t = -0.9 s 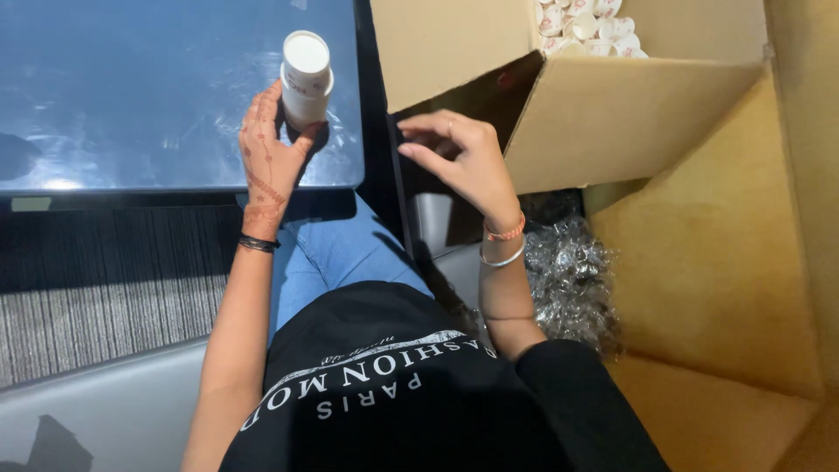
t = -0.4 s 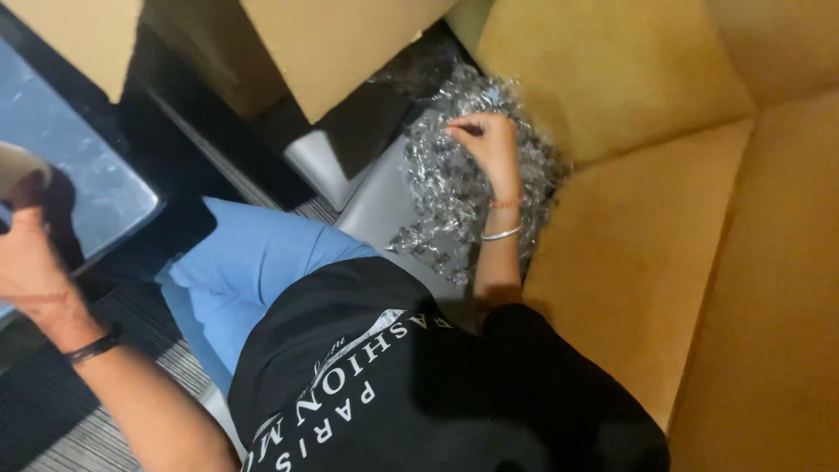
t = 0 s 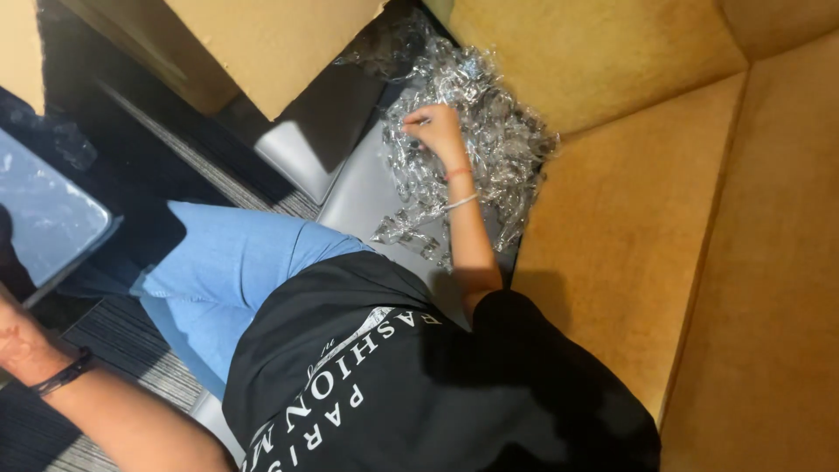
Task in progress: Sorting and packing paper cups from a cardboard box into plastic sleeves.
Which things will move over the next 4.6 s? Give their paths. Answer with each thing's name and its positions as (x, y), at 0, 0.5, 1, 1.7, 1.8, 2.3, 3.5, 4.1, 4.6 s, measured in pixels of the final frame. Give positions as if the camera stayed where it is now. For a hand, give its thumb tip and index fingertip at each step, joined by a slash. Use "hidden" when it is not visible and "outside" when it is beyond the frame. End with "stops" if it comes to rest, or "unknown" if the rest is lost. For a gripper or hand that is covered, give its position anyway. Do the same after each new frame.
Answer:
clear plastic sleeve: hidden (377, 190) (225, 253) (203, 327) (194, 329) (146, 346) outside outside outside
left hand: (27, 192)/(17, 189) outside (66, 324)/outside (125, 329)/(91, 292) (115, 322)/(109, 288) (34, 346)/(41, 300) outside outside outside
right hand: (404, 128)/(405, 123) (364, 164)/(371, 156) (247, 253)/(249, 247) (212, 318)/(213, 307) (207, 317)/(209, 306) (115, 271)/(78, 253) outside outside outside

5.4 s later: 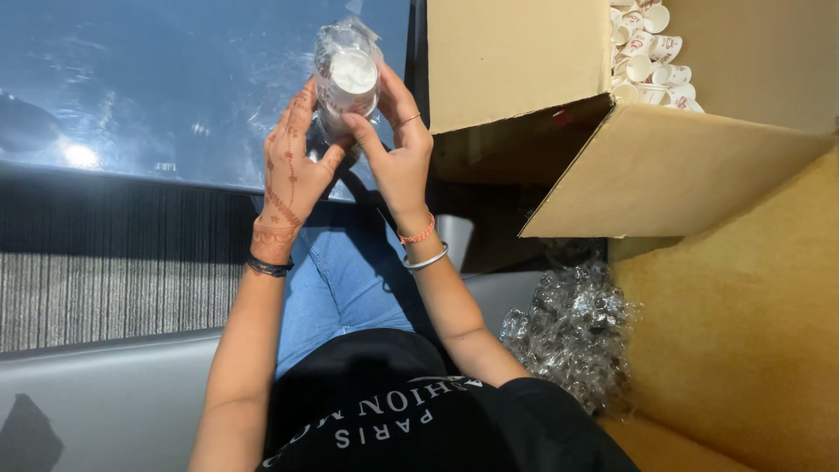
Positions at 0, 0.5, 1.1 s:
stack of white paper cups: (349, 94) (352, 98) (365, 84)
clear plastic sleeve: (347, 76) (355, 92) (365, 84)
left hand: (351, 147)/(308, 78) (359, 158)/(320, 65) (347, 149)/(321, 91)
right hand: (349, 121)/(383, 67) (349, 140)/(374, 97) (348, 144)/(379, 94)

